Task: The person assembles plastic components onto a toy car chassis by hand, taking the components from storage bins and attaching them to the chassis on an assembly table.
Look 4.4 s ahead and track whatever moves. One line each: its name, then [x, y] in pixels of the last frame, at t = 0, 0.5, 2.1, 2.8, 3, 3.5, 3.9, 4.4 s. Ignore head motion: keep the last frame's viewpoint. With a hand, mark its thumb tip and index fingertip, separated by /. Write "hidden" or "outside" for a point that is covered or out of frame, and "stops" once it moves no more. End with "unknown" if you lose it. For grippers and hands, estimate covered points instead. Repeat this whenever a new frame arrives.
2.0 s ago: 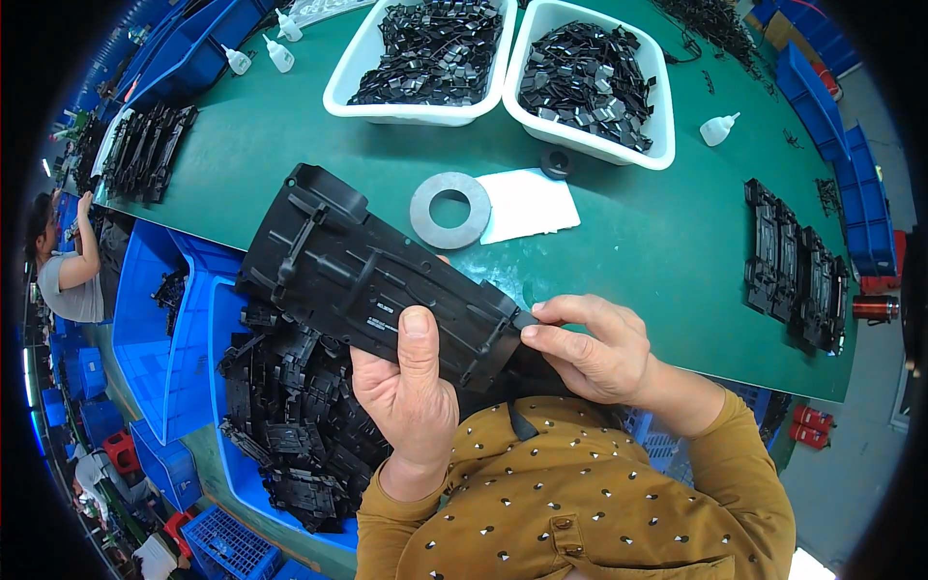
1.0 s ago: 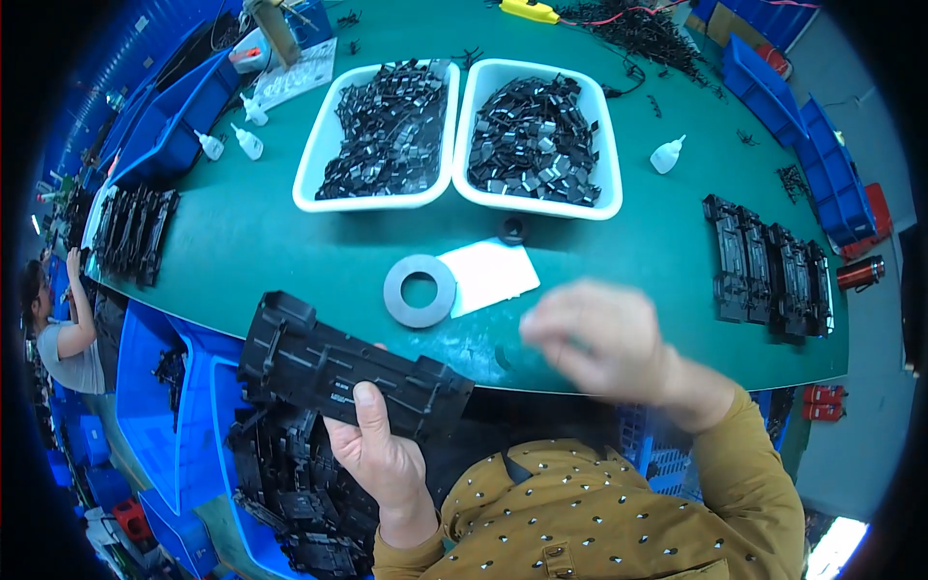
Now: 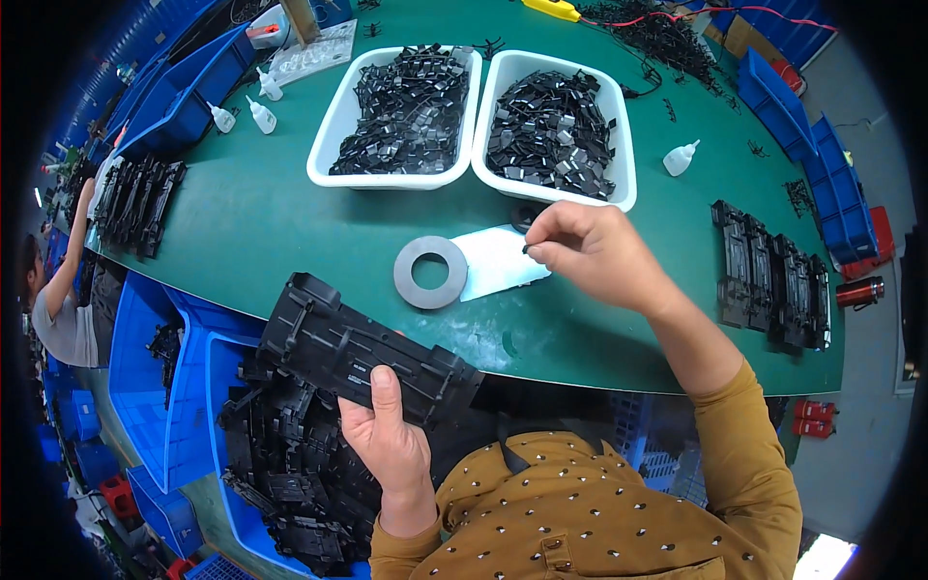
black toy car chassis: [368, 352] [366, 353] [375, 329] [378, 329] [379, 329] [381, 326] [377, 350] [383, 364]
small black plastic component: [528, 249] [495, 252] [487, 398] [490, 399] [489, 398] [487, 394] hidden hidden
left hand: [379, 374]/[365, 339] [380, 373]/[365, 340] [417, 356]/[395, 317] [429, 356]/[414, 328] [430, 356]/[416, 331] [434, 357]/[413, 321] [397, 368]/[380, 332] [405, 382]/[389, 351]
right hand: [537, 250]/[537, 245] [507, 253]/[506, 245] [505, 396]/[494, 400] [513, 394]/[499, 398] [517, 393]/[499, 396] [517, 389]/[498, 393] [503, 265]/[504, 255] [398, 158]/[397, 149]

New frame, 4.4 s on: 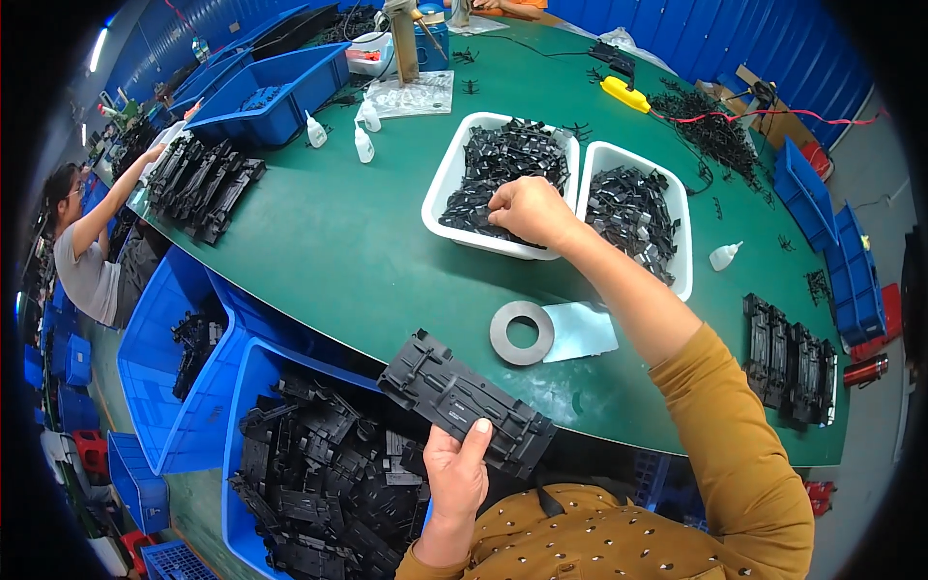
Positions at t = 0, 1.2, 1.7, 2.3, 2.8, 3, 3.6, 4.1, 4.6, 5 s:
black toy car chassis: [465, 405] [505, 404] [507, 404] [530, 409] [533, 415] [535, 416] [540, 420] [520, 419] [499, 413] [492, 433]
small black plastic component: hidden [571, 316] [576, 312] [569, 387] [574, 390] [576, 391] [574, 390] [554, 387] [522, 380] hidden
left hand: [484, 423]/[472, 393] [523, 429]/[513, 399] [530, 428]/[519, 401] [562, 448]/[555, 416] [564, 455]/[558, 423] [564, 457]/[560, 426] [573, 455]/[570, 437] [556, 458]/[551, 434] [533, 450]/[528, 430] [499, 450]/[496, 415]
right hand: [496, 219]/[495, 211] [587, 317]/[576, 312] [588, 317]/[584, 309] [582, 402]/[583, 393] unknown

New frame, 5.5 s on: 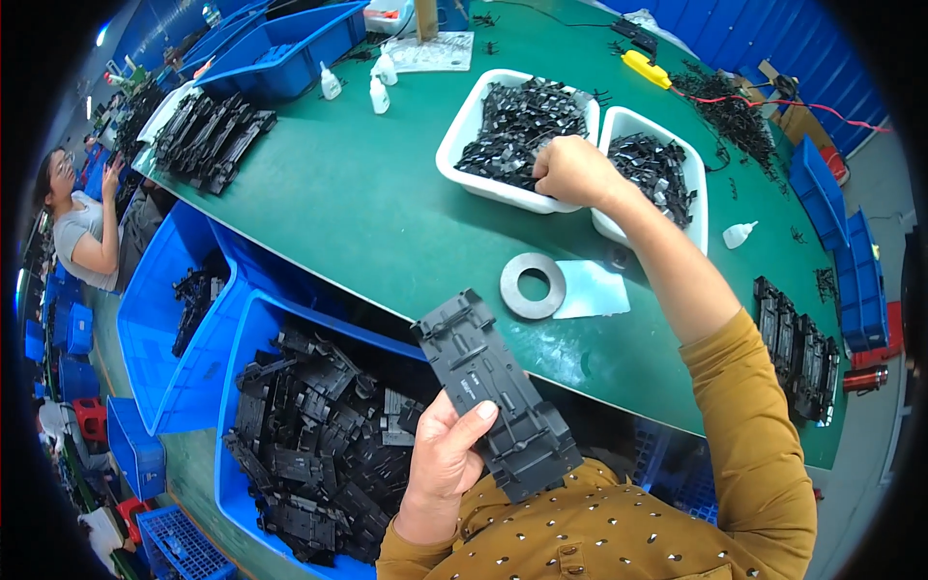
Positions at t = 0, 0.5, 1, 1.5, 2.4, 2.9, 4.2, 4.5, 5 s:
black toy car chassis: [496, 394] [529, 396] [551, 389] [554, 383] [534, 378] [547, 369] [545, 377] [546, 375] [527, 381]
small black plastic component: hidden [549, 154] [608, 230] [600, 272] [591, 280] [577, 396] [551, 420] [553, 421] hidden
left hand: [492, 406]/[499, 369] [507, 408]/[506, 371] [521, 402]/[516, 365] [532, 402]/[523, 367] [534, 399]/[527, 366] [569, 419]/[561, 385] [565, 429]/[567, 423] [562, 430]/[564, 427] [561, 427]/[550, 398]
right hand: [549, 180]/[544, 177] [556, 154]/[553, 151] [620, 226]/[607, 221] [608, 277]/[603, 274] [607, 287]/[600, 280] [600, 422]/[588, 403] [567, 430]/[564, 426] [568, 431]/[565, 427] [563, 433]/[585, 396]

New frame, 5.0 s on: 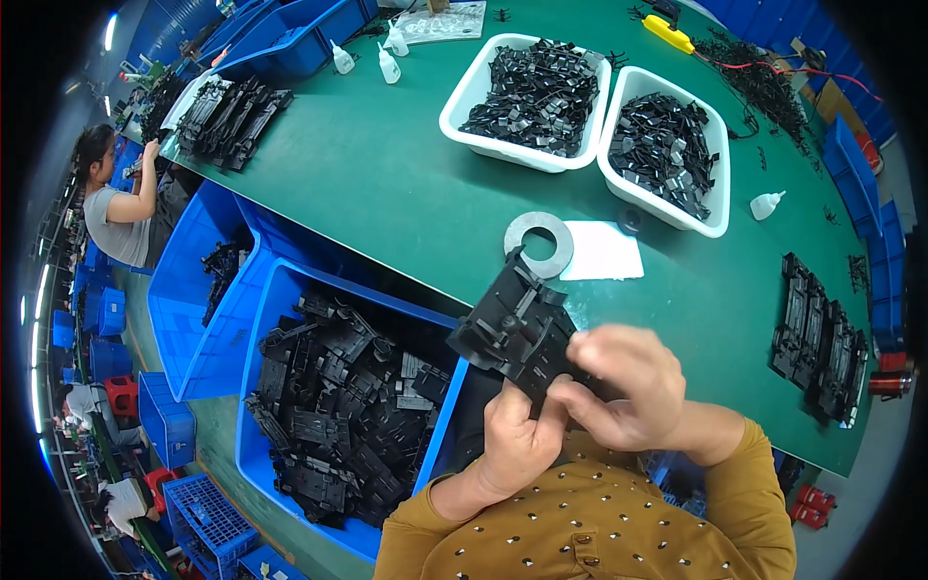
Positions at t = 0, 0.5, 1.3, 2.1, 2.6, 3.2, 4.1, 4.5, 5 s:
black toy car chassis: [525, 333] [611, 345] [851, 368] stops
black toy car chassis: hidden hidden hidden hidden [419, 386] [418, 411] [434, 358] [487, 377] [502, 369]
small black plastic component: hidden hidden hidden hidden hidden hidden [722, 202] [659, 261] [624, 252]
left hand: [566, 391]/[555, 357] [615, 419]/[626, 339] [612, 397]/[617, 362] [380, 367]/[345, 372] [409, 385]/[398, 388] [409, 416]/[393, 407] [451, 389]/[444, 341] [505, 395]/[480, 357] [498, 369]/[494, 357]
right hand: [560, 394]/[580, 352] [634, 394]/[705, 302] [845, 368]/[863, 366] [796, 285]/[805, 272] [701, 178]/[700, 165] [701, 167]/[699, 160] [723, 202]/[730, 197] [665, 260]/[650, 246] [634, 257]/[624, 250]

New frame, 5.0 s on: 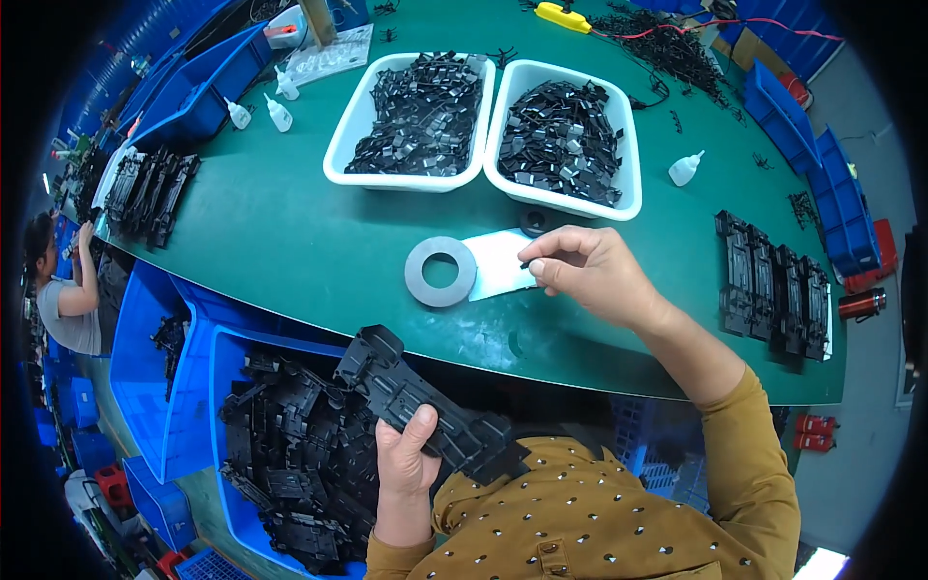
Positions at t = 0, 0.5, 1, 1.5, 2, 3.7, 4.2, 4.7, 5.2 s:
black toy car chassis: [429, 406] [423, 397] [417, 395] [399, 363] [389, 361] [403, 370] [402, 371] [407, 369] [399, 366]
small black plastic component: [525, 264] [505, 252] [503, 249] [522, 347] [520, 381] hidden hidden hidden hidden
small black plastic component: hidden hidden hidden hidden hidden hidden [559, 183] [516, 247] [505, 252]
left hand: [424, 408]/[419, 395] [439, 404]/[424, 384] [440, 405]/[424, 384] [410, 368]/[395, 337] [410, 373]/[385, 325] [416, 374]/[394, 339] [417, 376]/[395, 343] [424, 374]/[404, 340] [417, 371]/[403, 340]
right hand: [536, 267]/[525, 262] [519, 252]/[509, 245] [515, 247]/[508, 242] [538, 357]/[532, 352] [543, 397]/[530, 390] [582, 183]/[582, 173] [573, 176]/[574, 167] [529, 246]/[522, 238] [515, 252]/[506, 245]

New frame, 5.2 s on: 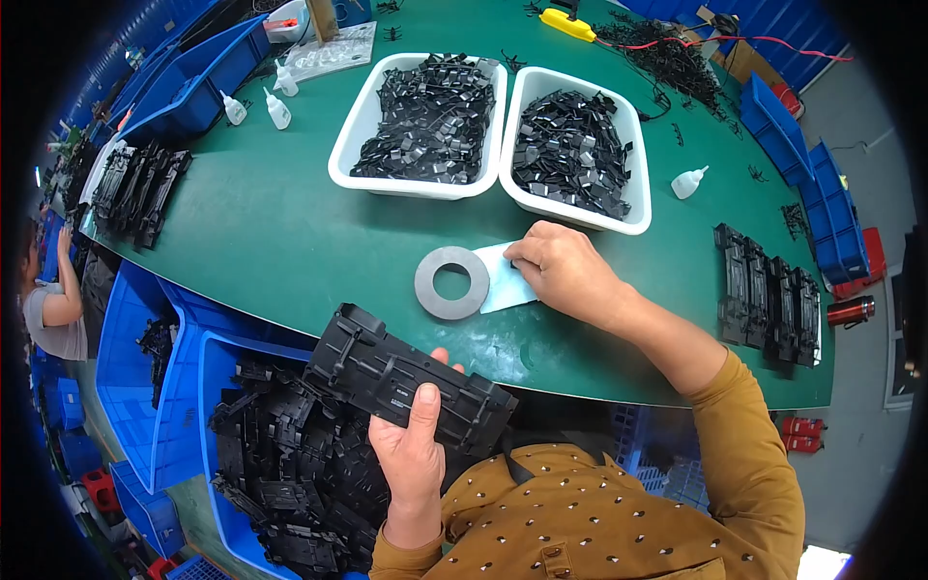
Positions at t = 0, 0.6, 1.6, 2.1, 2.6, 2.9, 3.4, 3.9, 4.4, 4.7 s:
black toy car chassis: [409, 381] [390, 358] [406, 359] [407, 355] [406, 372] [403, 380] [409, 380] [414, 379] [419, 382] [441, 378]
small black plastic component: [513, 262] [534, 401] [517, 422] [514, 418] hidden hidden hidden hidden hidden hidden
small black plastic component: hidden hidden hidden hidden hidden hidden hidden hidden [477, 174] [540, 238]
left hand: [430, 387]/[412, 354] [410, 349]/[396, 311] [448, 356]/[438, 311] [456, 358]/[441, 314] [427, 372]/[416, 336] [426, 384]/[415, 351] unknown
right hand: [524, 263]/[514, 256] [551, 413]/[543, 406] [541, 436]/[526, 424] [534, 427]/[524, 425] [525, 271]/[529, 259] [436, 148]/[429, 140] [431, 140]/[426, 142] [427, 165]/[423, 161] [487, 167]/[485, 158] [550, 234]/[542, 229]

